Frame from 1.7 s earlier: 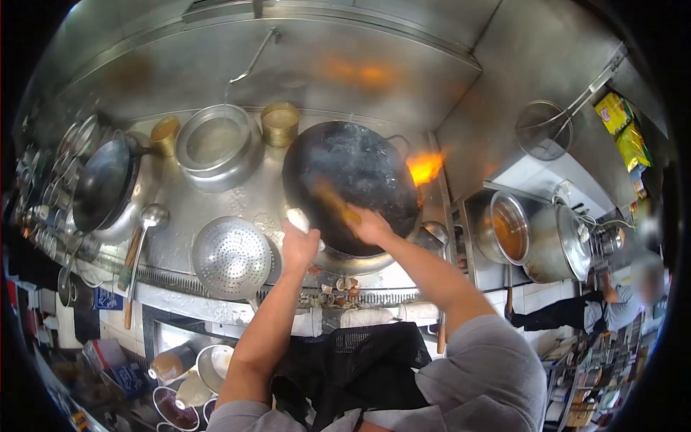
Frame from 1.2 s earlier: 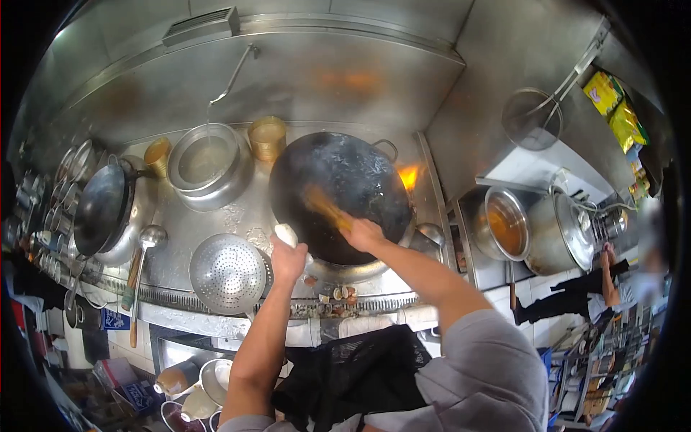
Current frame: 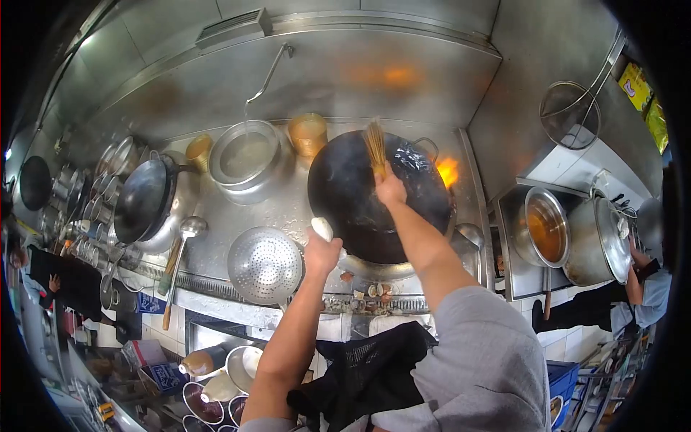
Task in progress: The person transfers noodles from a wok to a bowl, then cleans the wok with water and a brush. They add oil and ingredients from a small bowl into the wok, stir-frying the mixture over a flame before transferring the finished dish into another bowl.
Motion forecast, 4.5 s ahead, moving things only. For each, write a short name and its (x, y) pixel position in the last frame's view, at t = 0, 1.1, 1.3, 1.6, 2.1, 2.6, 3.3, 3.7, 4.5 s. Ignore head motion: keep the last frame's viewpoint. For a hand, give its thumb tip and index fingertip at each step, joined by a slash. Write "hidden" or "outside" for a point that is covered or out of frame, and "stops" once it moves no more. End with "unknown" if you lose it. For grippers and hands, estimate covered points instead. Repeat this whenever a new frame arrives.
large black wok: (379, 198) (378, 193) (382, 199) (379, 200) (382, 198) (389, 206) (383, 204) (385, 203) (399, 226)
bamboo wok brush: (377, 153) (377, 166) (381, 226) (382, 183) (400, 163) (437, 207) (419, 169) (434, 195) (502, 264)
white cloth: (322, 229) (322, 230) (326, 235) (327, 233) (325, 233) (330, 241) (327, 238) (327, 237) (320, 237)
left hand: (337, 237)/(314, 229) (337, 236)/(318, 230) (341, 242)/(318, 233) (341, 241)/(322, 234) (341, 239)/(319, 231) (342, 246)/(341, 241) (342, 245)/(319, 234) (345, 245)/(322, 234) (336, 250)/(325, 235)
right hand: (376, 171)/(387, 159) (389, 185)/(395, 176) (394, 236)/(392, 225) (392, 191)/(394, 184) (415, 177)/(422, 178) (447, 213)/(449, 210) (421, 190)/(426, 192) (445, 206)/(448, 204) (507, 273)/(505, 261)

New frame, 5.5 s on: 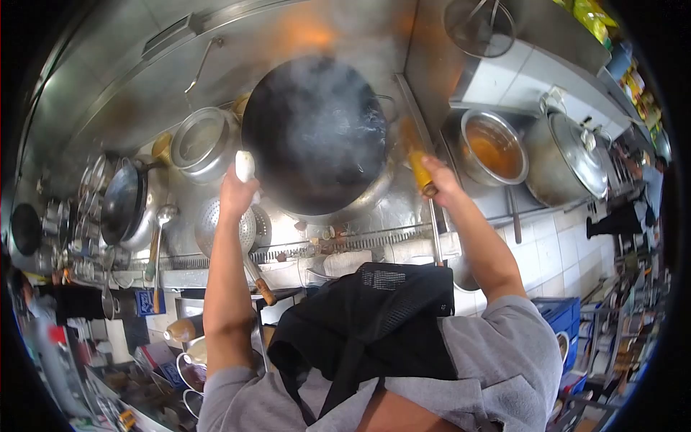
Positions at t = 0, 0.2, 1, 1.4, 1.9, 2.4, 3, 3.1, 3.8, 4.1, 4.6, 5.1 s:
large black wok: (314, 136) (308, 154) (322, 143) stops
bamboo wok brush: (417, 162) (438, 102) (385, 85) (290, 171) (323, 127) (358, 85) (441, 100) (436, 161) (412, 223) stops
white cloth: (245, 167) (256, 194) (306, 197) (306, 198) (304, 197) (306, 198) (290, 253) (296, 264) (282, 273) stops
left hand: (256, 182)/(246, 165) (267, 196)/(266, 193) (314, 191)/(308, 196) (314, 194)/(311, 196) (310, 192)/(308, 194) (311, 194)/(310, 195) (291, 261)/(286, 243) (296, 271)/(290, 251) (317, 342)/(308, 339) (304, 388)/(295, 388) outside outside
right hand: (422, 155)/(420, 154) (441, 99)/(437, 95) (376, 82)/(387, 79) (296, 172)/(297, 162) (331, 131)/(339, 130) (351, 99)/(364, 91) (440, 117)/(451, 104) (439, 174)/(448, 160) (419, 248)/(414, 252) (336, 271)/(334, 276) (318, 339)/(323, 339) (361, 318)/(365, 320)

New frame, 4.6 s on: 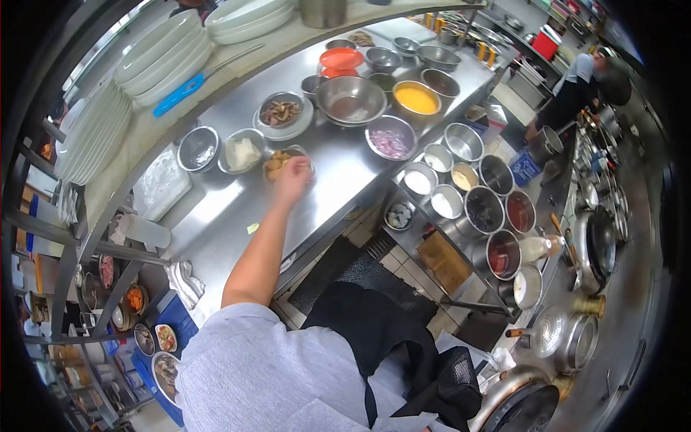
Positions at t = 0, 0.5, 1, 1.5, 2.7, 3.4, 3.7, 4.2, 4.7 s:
long steel ladle with wooden grip: hidden hidden outside outside outside outside (539, 427) (552, 268) (536, 248)
small steel bowl: (287, 167) (287, 168) (466, 215) (490, 410) (530, 412) (532, 419) (531, 378) (479, 288) (471, 252)
golden fried food pieces: (280, 163) (287, 168) (462, 208) (488, 398) (523, 396) (522, 406) (515, 366) (458, 281) (450, 256)
left hand: (310, 167)/(310, 159) (268, 172)/(266, 173) (435, 190)/(436, 185) (494, 383)/(498, 382) (528, 391)/(531, 389) (531, 402)/(534, 400) (522, 362)/(524, 358) (454, 280)/(454, 277) (448, 248)/(448, 244)
right hand: (477, 352)/(467, 349) (453, 384)/(443, 381) outside outside outside outside outside (539, 305)/(545, 287) (531, 276)/(536, 263)

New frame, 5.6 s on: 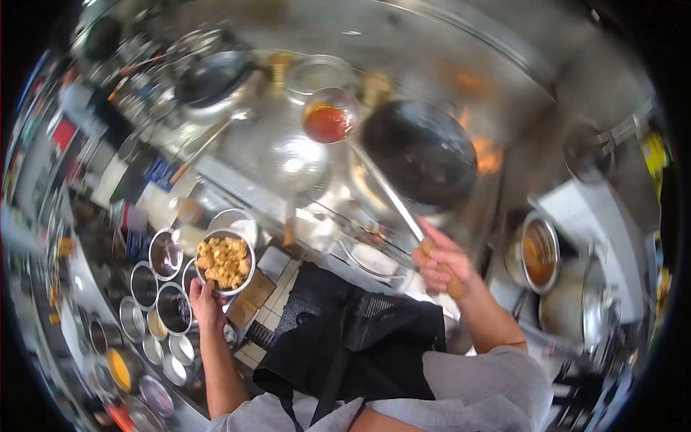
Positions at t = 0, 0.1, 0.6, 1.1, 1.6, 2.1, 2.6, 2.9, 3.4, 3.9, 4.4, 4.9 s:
long steel ladle with wooden grip: (380, 186) (433, 184) (480, 210) (473, 208) (381, 83) (330, 77) (323, 76) (345, 98) (344, 149) (267, 244) (262, 239) (264, 207)
small steel bowl: (225, 262) (269, 220) (418, 119) (379, 130) (269, 136) (207, 161) (201, 201) (181, 369) outside stops
golden fried food pieces: (223, 262) (256, 224) (414, 164) (419, 158) stops
left hand: (212, 278)/(208, 277) (245, 238)/(243, 236) (397, 133)/(399, 128) (356, 148)/(348, 151) (263, 169)/(257, 176) (207, 200)/(204, 203) (197, 239)/(196, 245) (190, 386)/(194, 391) (234, 418)/(230, 419) (243, 250)/(245, 251) (244, 250)/(244, 249) (251, 267)/(254, 267)
right hand: (432, 249)/(415, 214) (458, 240)/(454, 205) (483, 277)/(492, 248) (471, 274)/(481, 249) (379, 104)/(383, 93) (319, 99)/(336, 89) (324, 76)/(327, 78) (347, 104)/(350, 103) (375, 212)/(372, 178) (327, 246)/(290, 235) (319, 231)/(280, 222) (325, 223)/(308, 211)

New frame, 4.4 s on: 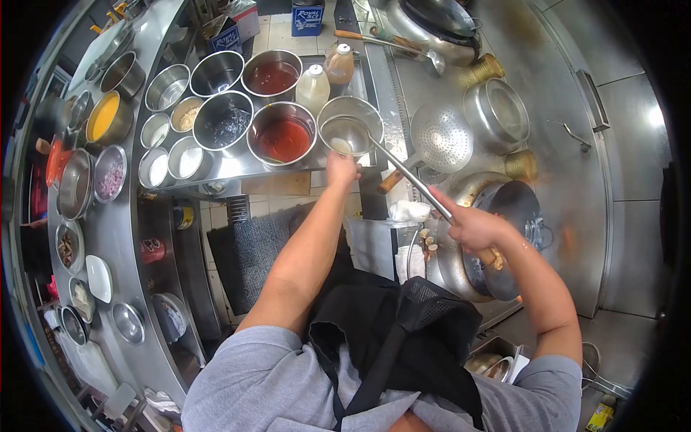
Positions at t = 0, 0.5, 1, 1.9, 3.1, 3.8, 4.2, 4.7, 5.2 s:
large black wok: (504, 240) (504, 240) (504, 240) (504, 240) (503, 247) (504, 244) (500, 247) (500, 246) (491, 246)
white cloth: (409, 211) (409, 211) (409, 211) (444, 197) (477, 251) (470, 251) (480, 256) (479, 251) (459, 247)
long steel ladle with wooden grip: (407, 176) (448, 164) (557, 164) (505, 305) (507, 329) (498, 322) (506, 336) (506, 335) (511, 333)
left hand: (349, 152)/(348, 150) (346, 172)/(346, 175) (422, 211)/(424, 188) (463, 212)/(466, 201) (499, 254)/(496, 259) (491, 257)/(488, 259) (502, 263)/(497, 266) (503, 256)/(499, 260) (485, 253)/(481, 257)
right hand: (459, 230)/(436, 185) (485, 240)/(467, 208) (552, 169)/(551, 170) (474, 351)/(493, 328) (479, 389)/(494, 367) (468, 369)/(489, 348) (479, 397)/(497, 375) (481, 394)/(498, 371) (484, 390)/(505, 367)

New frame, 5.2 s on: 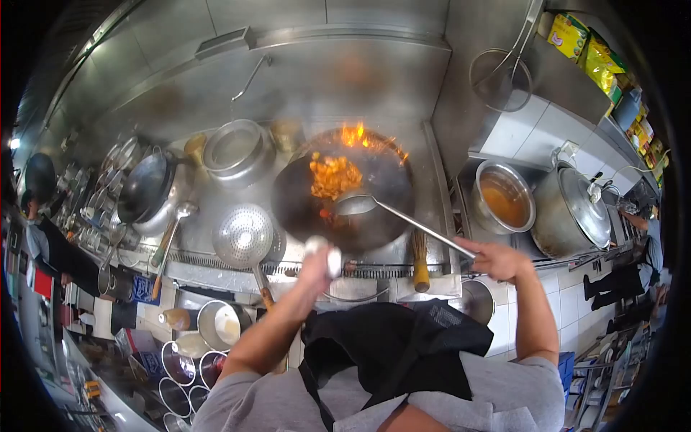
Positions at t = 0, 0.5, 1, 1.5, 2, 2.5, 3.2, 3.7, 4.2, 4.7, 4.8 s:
large black wok: (343, 202) (346, 190) (356, 176) (350, 176) (353, 192) (332, 196) (331, 184) (324, 180) (359, 196) (348, 179) (346, 173)
white cloth: (327, 256) (325, 260) (331, 226) (333, 227) (343, 237) (328, 250) (325, 235) (316, 238) (351, 245) (334, 236) (329, 245)
long steel ladle with wooden grip: (413, 225) (413, 223) (520, 241) (464, 214) (432, 237) (393, 226) (362, 230) (408, 180) (393, 212) (416, 201) (417, 205)
golden fried food pieces: (335, 177) (344, 159) (356, 179) (351, 178) (350, 200) (324, 183) (319, 186) (319, 165) (363, 181) (378, 169) (377, 177)
left hand: (327, 241)/(332, 243) (327, 247)/(331, 249) (336, 211)/(339, 217) (334, 213)/(337, 215) (343, 222)/(348, 222) (329, 237)/(330, 235) (328, 224)/(332, 228) (319, 228)/(320, 225) (353, 226)/(356, 229) (338, 227)/(336, 225) (339, 242)/(321, 232)
right hand: (475, 262)/(456, 230) (452, 279)/(448, 246) (510, 271)/(522, 257) (481, 280)/(483, 246) (494, 277)/(474, 244) (449, 271)/(431, 232) (401, 279)/(392, 244) (425, 257)/(434, 214) (412, 217)/(412, 217) (436, 206)/(429, 200) (442, 214)/(431, 207)

